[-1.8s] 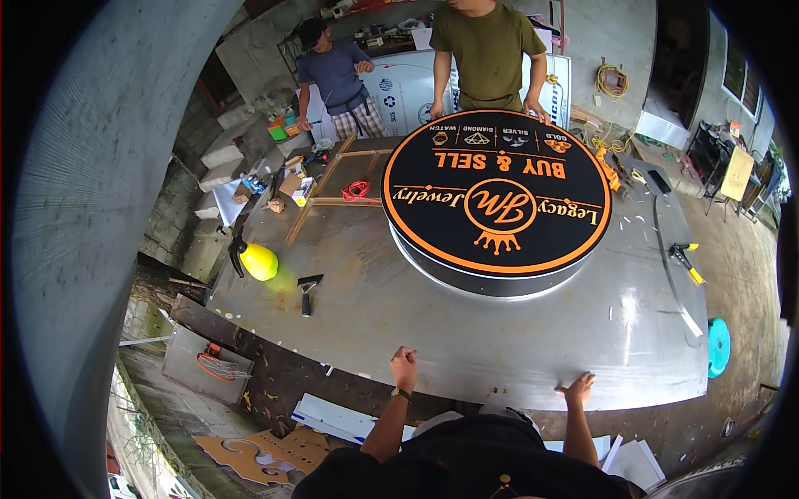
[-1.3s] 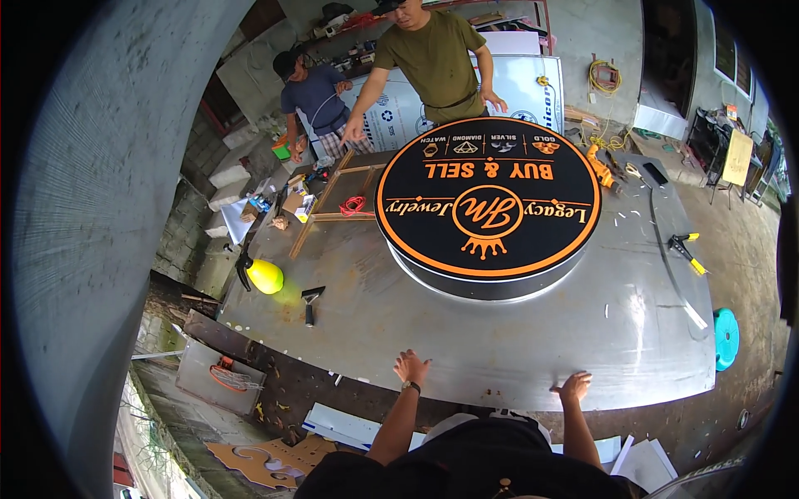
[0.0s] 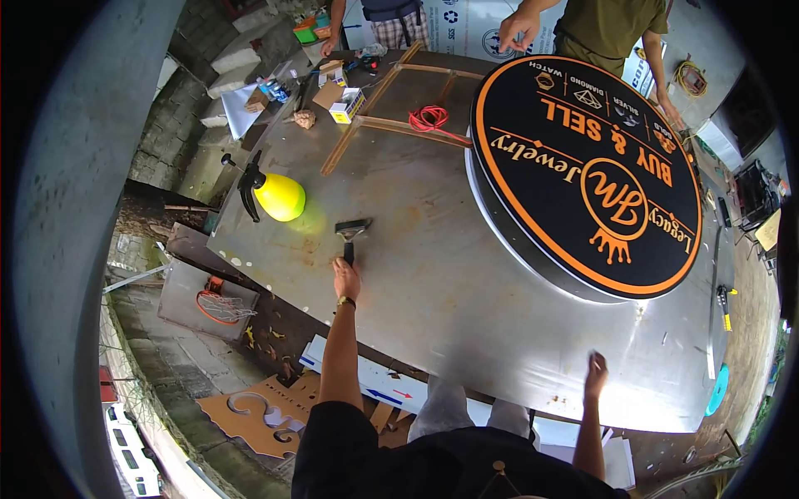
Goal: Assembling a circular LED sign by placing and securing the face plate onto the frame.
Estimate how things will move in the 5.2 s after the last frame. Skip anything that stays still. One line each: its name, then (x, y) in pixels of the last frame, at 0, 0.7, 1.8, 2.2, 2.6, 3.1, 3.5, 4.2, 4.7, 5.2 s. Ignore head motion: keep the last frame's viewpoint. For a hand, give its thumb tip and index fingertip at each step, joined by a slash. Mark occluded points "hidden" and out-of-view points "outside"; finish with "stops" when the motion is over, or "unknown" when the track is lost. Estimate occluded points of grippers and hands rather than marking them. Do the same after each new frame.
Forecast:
black-handled scraper: (351, 238) (456, 182) hidden hidden hidden hidden hidden hidden hidden hidden
left hand: (356, 263)/(342, 258) (430, 216)/(416, 211) (575, 84)/(550, 52) (509, 241)/(504, 224) (480, 345)/(449, 312) stops
right hand: (590, 355)/(595, 349) (516, 212)/(483, 199) (620, 404)/(610, 381) (622, 396)/(623, 397) (615, 397)/(635, 398) (612, 396)/(638, 397) unknown

